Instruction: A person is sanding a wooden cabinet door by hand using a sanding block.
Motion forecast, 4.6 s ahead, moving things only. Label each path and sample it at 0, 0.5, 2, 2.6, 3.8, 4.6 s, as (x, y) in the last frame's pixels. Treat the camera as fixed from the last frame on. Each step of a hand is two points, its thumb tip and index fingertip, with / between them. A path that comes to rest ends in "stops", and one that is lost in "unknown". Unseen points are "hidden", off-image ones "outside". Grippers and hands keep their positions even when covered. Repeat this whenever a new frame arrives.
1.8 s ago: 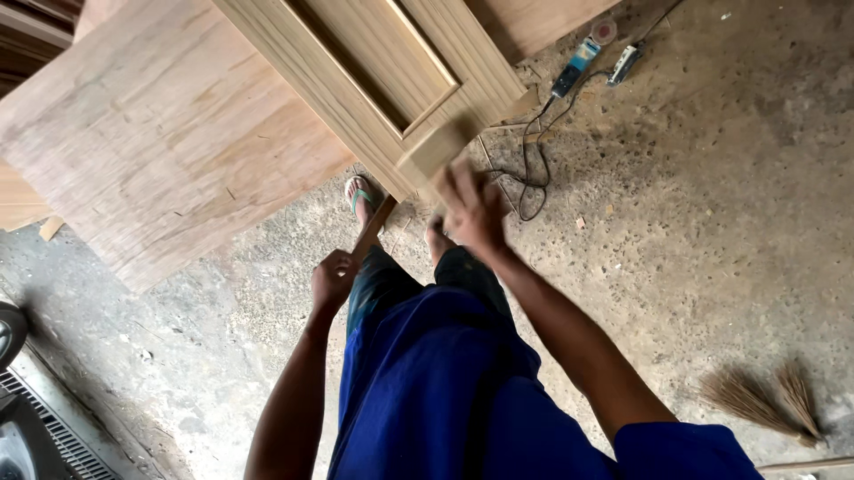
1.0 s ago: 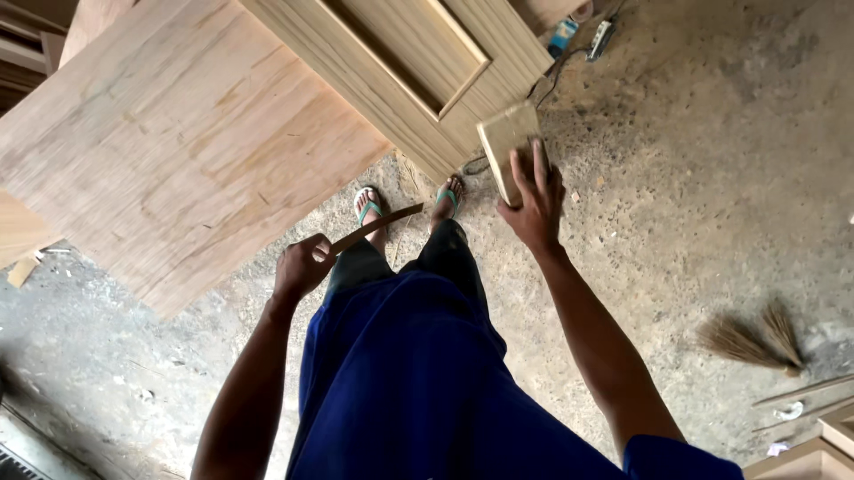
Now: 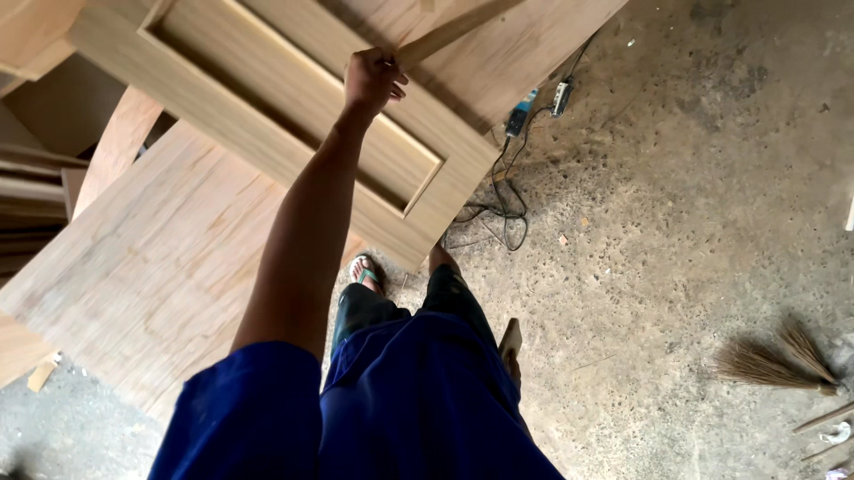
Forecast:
rectangular wooden sanding block: (510, 347) (497, 223) (469, 239) (437, 235) (446, 229) (477, 194)
left hand: (394, 67)/(402, 72) (355, 93)/(334, 85) (304, 187)/(244, 158) (306, 185)/(241, 156) stops
right hand: (496, 335)/(524, 319) (496, 266)/(503, 228) (461, 273)/(458, 243) (455, 263)/(440, 238) (458, 266)/(449, 237) (466, 240)/(460, 213)

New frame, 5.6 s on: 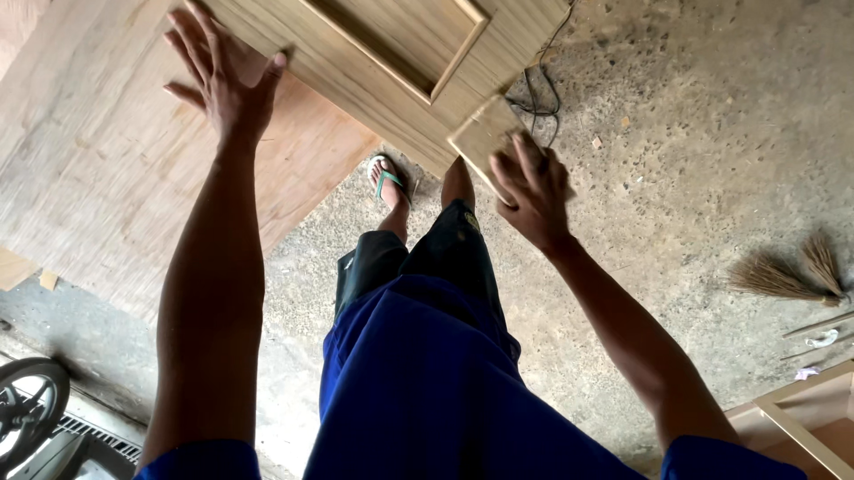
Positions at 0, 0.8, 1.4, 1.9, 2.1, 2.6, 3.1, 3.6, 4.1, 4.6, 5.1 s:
rectangular wooden sanding block: (496, 151) (498, 128) (490, 154) (465, 140) (566, 51) (570, 74) (524, 145) (470, 163) (468, 155) (665, 80) (581, 171)
paneled wooden cabinet door: (384, 19) (384, 19) (384, 19) (384, 19) (384, 19) (384, 19) (384, 19) (384, 19) (384, 19) (384, 19) outside
left hand: (286, 58)/(185, 8) (289, 55)/(188, 7) (287, 55)/(189, 6) (293, 59)/(193, 5) (298, 63)/(197, 10) (296, 62)/(196, 12) (290, 64)/(193, 12) (289, 59)/(199, 4) (291, 63)/(208, 7) (480, 118)/(438, 40) (442, 177)/(428, 99)
right hand: (501, 179)/(495, 147) (508, 176)/(497, 144) (499, 182)/(493, 145) (492, 161)/(485, 127) (536, 107)/(561, 51) (538, 136)/(564, 90) (512, 183)/(511, 147) (494, 176)/(480, 142) (474, 169)/(478, 144) (622, 99)/(690, 68) (572, 187)/(592, 152)

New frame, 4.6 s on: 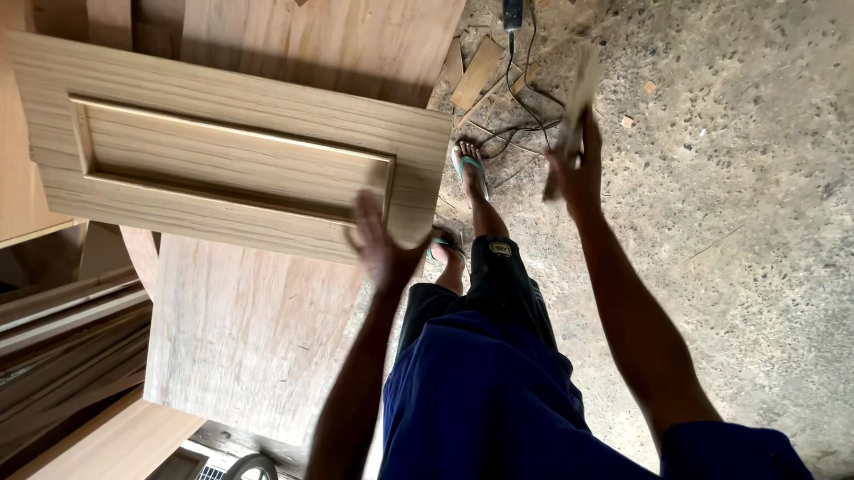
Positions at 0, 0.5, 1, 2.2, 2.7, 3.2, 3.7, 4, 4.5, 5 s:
rectangular wooden sanding block: (571, 123) (530, 231) (461, 200) (462, 197) (463, 195) (463, 197) (475, 207) (472, 212) (462, 206) (464, 207)
paneled wooden cabinet door: (237, 157) (239, 182) (239, 185) (235, 195) stops
left hand: (421, 226)/(356, 198) (415, 280)/(370, 236) (412, 293)/(380, 224) (345, 258)/(268, 260) (343, 257)/(269, 257) stops
right hand: (543, 153)/(588, 105) (525, 250)/(538, 207) (458, 232)/(464, 183) (465, 221)/(464, 180) (465, 223)/(470, 182) (469, 224)/(467, 184) (479, 230)/(477, 189) (469, 238)/(471, 193) (459, 226)/(458, 190) (466, 221)/(463, 189)

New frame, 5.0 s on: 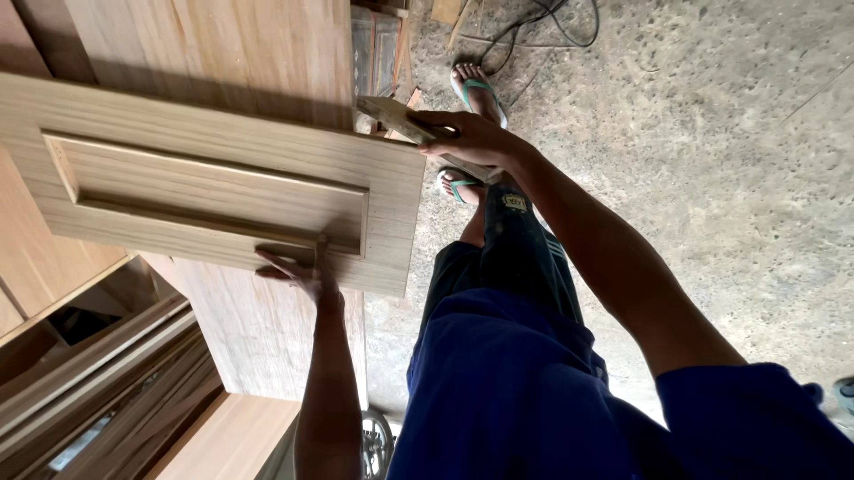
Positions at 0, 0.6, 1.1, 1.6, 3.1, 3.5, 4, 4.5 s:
rectangular wooden sanding block: (424, 136) (458, 126) (457, 144) (436, 154) (528, 119) (497, 125) (476, 115) (424, 129)
left hand: (328, 234)/(257, 249) (329, 233)/(259, 248) (327, 234)/(257, 250) (327, 234)/(254, 249) (422, 147)/(422, 146) (412, 119)/(411, 124) (388, 120)/(393, 103) (343, 202)/(256, 183)
right hand: (427, 154)/(420, 115) (457, 149)/(440, 111) (449, 167)/(438, 118) (435, 173)/(422, 121) (527, 139)/(531, 96) (488, 146)/(489, 102) (479, 147)/(474, 99) (445, 155)/(422, 113)

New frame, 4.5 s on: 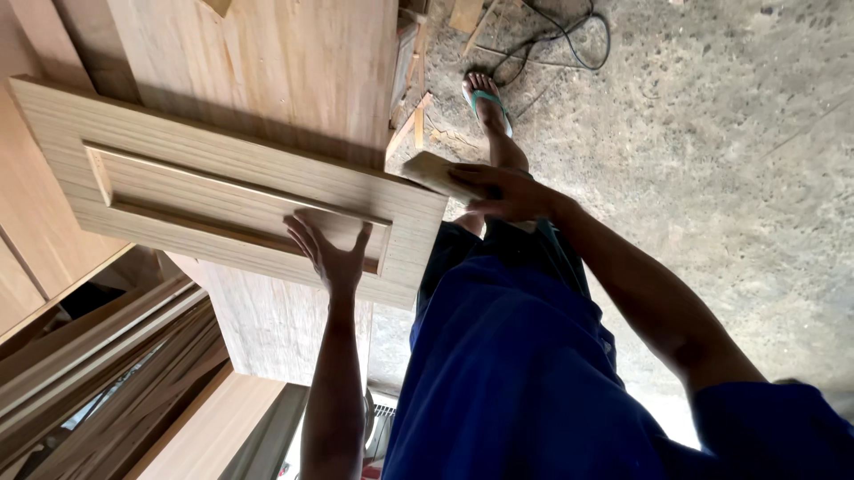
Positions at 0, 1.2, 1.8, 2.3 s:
rectangular wooden sanding block: (456, 184) (560, 252) (513, 272) (534, 193)
paneled wooden cabinet door: (237, 205) (248, 191) (310, 159) (290, 126)
left hand: (371, 228)/(294, 209) (361, 301)/(351, 258) (434, 243)/(414, 210) (321, 211)/(288, 185)
right hand: (473, 210)/(455, 169) (568, 263)/(547, 235) (511, 282)/(517, 261) (470, 249)/(488, 238)

